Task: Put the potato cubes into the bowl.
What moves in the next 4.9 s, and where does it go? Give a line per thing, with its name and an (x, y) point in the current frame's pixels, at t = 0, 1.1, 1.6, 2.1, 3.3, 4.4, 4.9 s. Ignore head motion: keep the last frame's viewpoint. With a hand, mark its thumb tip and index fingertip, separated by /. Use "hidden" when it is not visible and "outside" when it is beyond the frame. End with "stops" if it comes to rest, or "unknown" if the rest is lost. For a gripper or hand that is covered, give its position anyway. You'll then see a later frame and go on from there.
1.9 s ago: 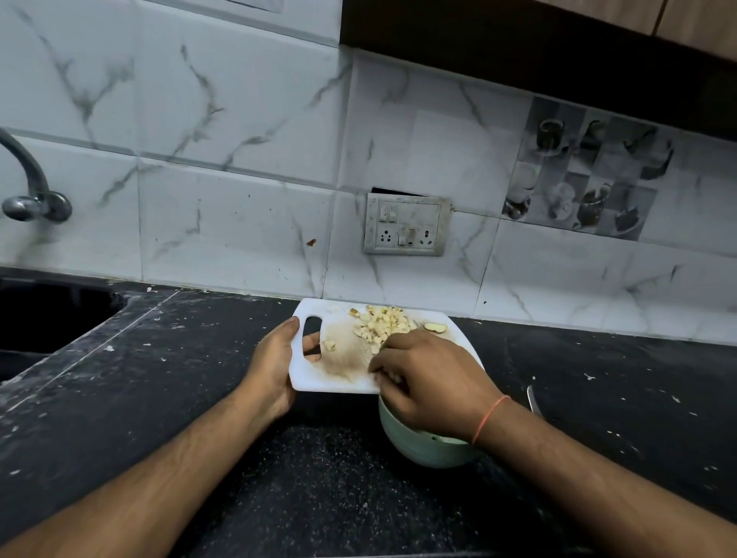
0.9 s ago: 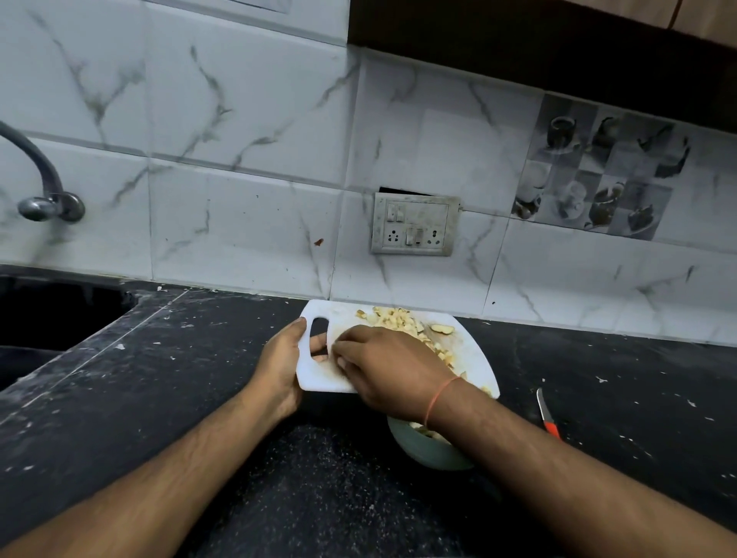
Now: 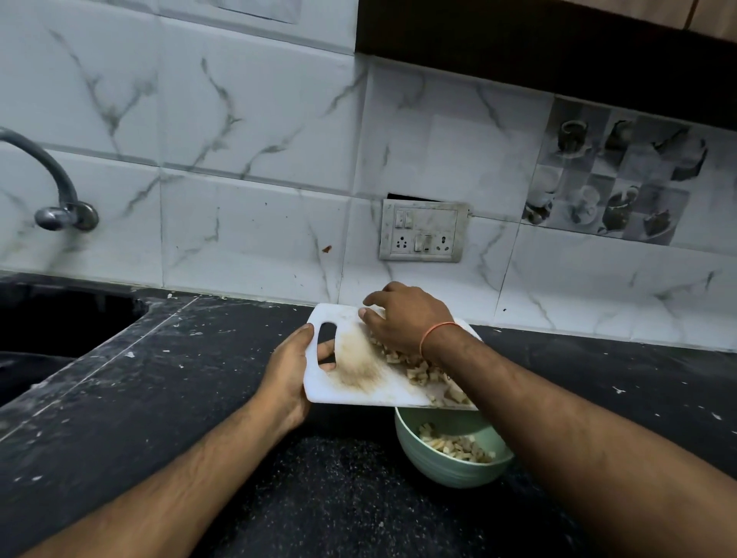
white cutting board: (394, 357) (393, 353) (391, 354) (392, 352) (393, 350) (388, 351) (337, 334)
green bowl: (454, 442) (454, 442) (454, 442) (454, 442) (454, 442) (450, 439) (456, 391)
pile of potato cubes: (417, 366) (458, 447) (458, 447) (458, 447) (458, 447) (438, 442) (446, 399)
small potato slice: hidden (449, 331) (448, 331) (449, 326) (450, 328) (439, 327) (388, 298)
left hand: (312, 328)/(323, 325) (307, 327)/(321, 320) (307, 325)/(321, 319) (307, 322)/(319, 317) (308, 322)/(316, 314) (298, 326)/(308, 323) (236, 335)/(250, 332)
right hand: (362, 309)/(365, 304) (470, 365)/(439, 360) (456, 374)/(428, 360) (494, 396)/(459, 375) (433, 404)/(432, 409) (446, 474)/(432, 434) (456, 430)/(441, 395)

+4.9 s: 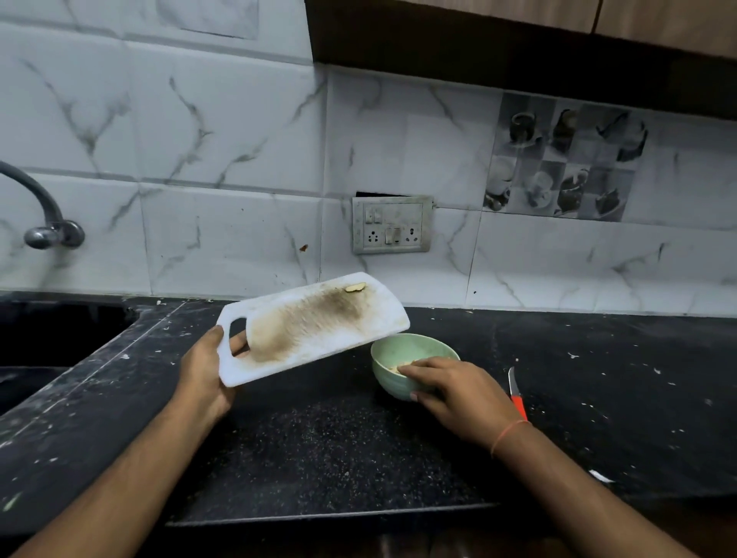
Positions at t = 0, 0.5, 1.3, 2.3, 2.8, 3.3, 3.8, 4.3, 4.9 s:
white cutting board: (312, 323) (293, 421) (284, 444) (288, 461) stops
knife with orange handle: (517, 397) (526, 406) (517, 394) (395, 453) (384, 449) (383, 448) (375, 451) (368, 454) (379, 474)
pile of potato cubes: (402, 369) (420, 368) stops
small potato slice: (355, 288) (367, 378) (355, 415) (362, 416) (363, 414) (355, 417) (354, 423) stops
left hand: (218, 330)/(232, 327) (177, 398)/(194, 381) (193, 423)/(178, 392) (361, 415)/(357, 412) (363, 415)/(353, 413) (354, 415)/(348, 413) (341, 409)/(346, 415) (354, 422)/(346, 420) (356, 424)/(345, 421)
right hand: (414, 395)/(401, 368) (522, 415)/(535, 407) (519, 400)/(516, 407) (402, 455)/(392, 416) (399, 467)/(386, 413) (398, 454)/(390, 404) (389, 455)/(383, 406) (387, 465)/(377, 409) (405, 490)/(384, 426)

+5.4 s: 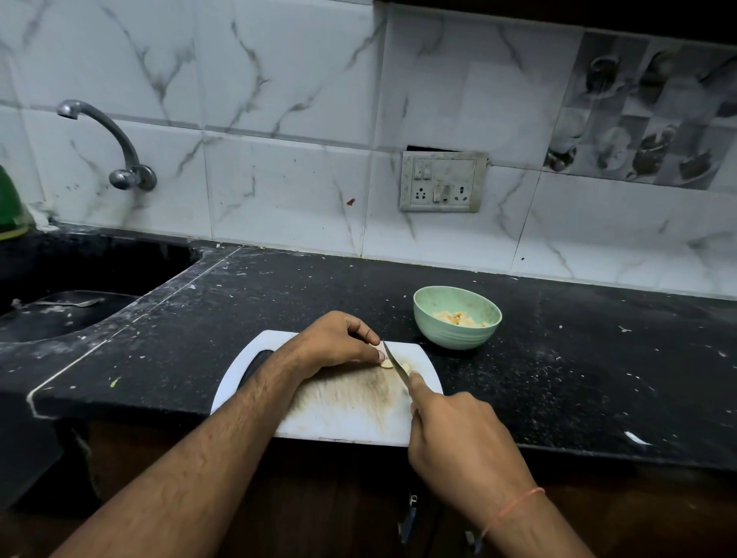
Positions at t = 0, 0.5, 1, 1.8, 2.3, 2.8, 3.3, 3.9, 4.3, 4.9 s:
knife with orange handle: (409, 382) (400, 386) (442, 388) (467, 394) (450, 391) (446, 390) (456, 395) (448, 390) stops
small potato slice: (389, 364) (397, 365) (399, 369) (409, 369) (408, 361) (407, 361) (410, 363) (411, 362) (407, 363) (404, 363)
left hand: (385, 360)/(376, 348) (385, 363)/(371, 347) (393, 365)/(393, 353) (416, 379)/(409, 361) (405, 362)/(405, 351) (399, 353)/(399, 354) (409, 351)/(411, 355) (409, 359)/(409, 356) (405, 357)/(404, 355) (399, 364)/(397, 356)
right hand: (421, 400)/(412, 349) (418, 420)/(404, 364) (454, 396)/(443, 353) (480, 401)/(471, 358) (459, 402)/(450, 358) (454, 409)/(447, 363) (466, 401)/(458, 355) (458, 403)/(446, 357) (454, 400)/(443, 355) (451, 398)/(439, 351)

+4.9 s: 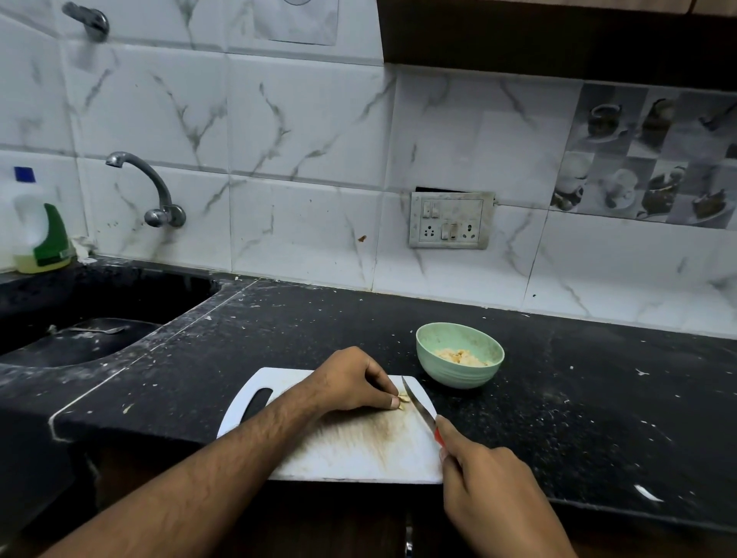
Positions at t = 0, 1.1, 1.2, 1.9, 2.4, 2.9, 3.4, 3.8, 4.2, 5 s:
knife with orange handle: (436, 430) (446, 431) (448, 430) (456, 417) (504, 435) hidden hidden hidden (491, 437) (491, 437)
small potato slice: (403, 400) (403, 400) (404, 399) (399, 384) (408, 397) (400, 386) (393, 376) (387, 368) (421, 338) (464, 317)
left hand: (398, 402)/(397, 393) (395, 393)/(395, 382) (397, 389)/(403, 385) (398, 390)/(401, 377) (418, 401)/(414, 382) (412, 402)/(414, 395) (406, 397)/(403, 396) (385, 367)/(392, 375) (419, 330)/(427, 336) (461, 315)/(456, 317)
right hand: (444, 439)/(434, 390) (454, 442)/(440, 411) (459, 444)/(442, 417) (468, 435)/(454, 402) (518, 448)/(513, 416) (455, 423)/(450, 384) (419, 408)/(407, 395) (387, 404)/(391, 379) (420, 350)/(424, 336) (465, 318)/(470, 305)

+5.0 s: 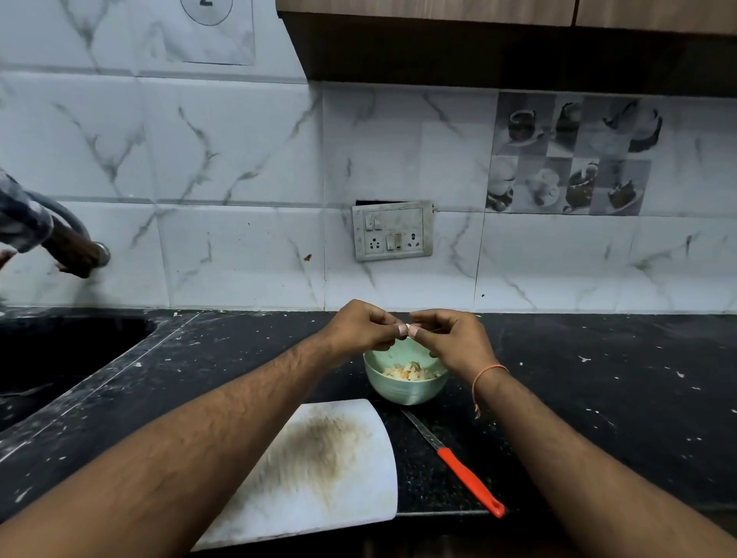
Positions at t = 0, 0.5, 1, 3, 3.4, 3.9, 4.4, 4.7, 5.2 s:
green bowl: (407, 370) (407, 370) (404, 371) (332, 401) (332, 401) (332, 401) (339, 407) (355, 395) (334, 406)
pile of potato cubes: (409, 373) (409, 373) (407, 372) (337, 426) (337, 426) (337, 426) (342, 421) (354, 403) (329, 405)
left hand: (404, 329)/(401, 331) (398, 349)/(394, 346) (360, 344)/(365, 331) (266, 468)/(269, 443) (269, 442)/(276, 413) (269, 426)/(276, 403) (278, 428)/(289, 398) (281, 431)/(289, 401) (283, 428)/(293, 395)
right hand: (408, 331)/(412, 317) (414, 340)/(413, 323) (443, 348)/(459, 338) (443, 406)/(428, 389) (444, 399)/(438, 395) (374, 362)/(369, 348) (383, 399)/(386, 407) (397, 395)/(401, 397) (375, 391)/(376, 411)

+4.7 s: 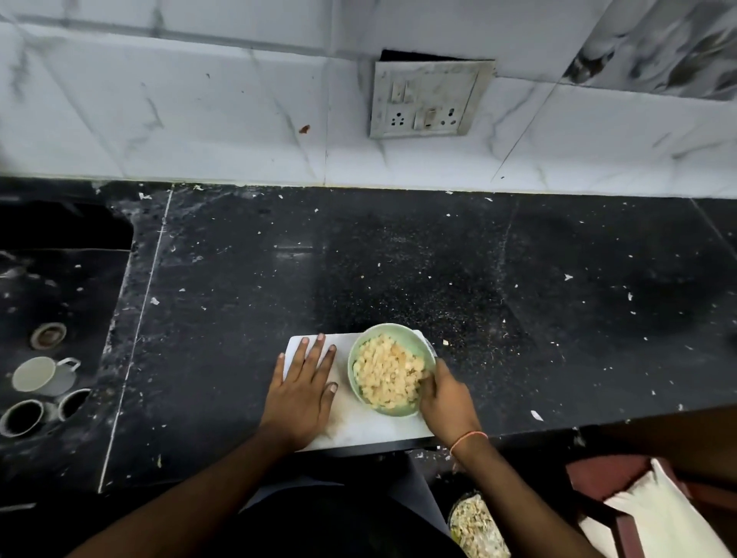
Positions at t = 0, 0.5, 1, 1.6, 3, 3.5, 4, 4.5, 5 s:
green bowl: (390, 369) (374, 379) (389, 374) stops
knife with orange handle: (431, 349) (431, 349) (454, 393) (456, 394) (466, 388) (451, 369) (439, 363) stops
pile of potato cubes: (388, 370) (371, 380) (388, 383) stops
left hand: (329, 385)/(326, 348) (331, 385)/(329, 345) (343, 380)/(340, 342) (384, 345)/(386, 330) (406, 352)/(410, 345) (396, 357)/(402, 351) (396, 360)/(406, 352) (395, 362)/(401, 348) (387, 360)/(397, 338)
right hand: (426, 375)/(425, 366) (408, 371)/(407, 381) (455, 404)/(456, 395) (449, 404)/(454, 395) (445, 386)/(445, 386) (443, 373)/(427, 372) (405, 363)/(405, 370) (404, 365)/(402, 371) (407, 371)/(409, 369)

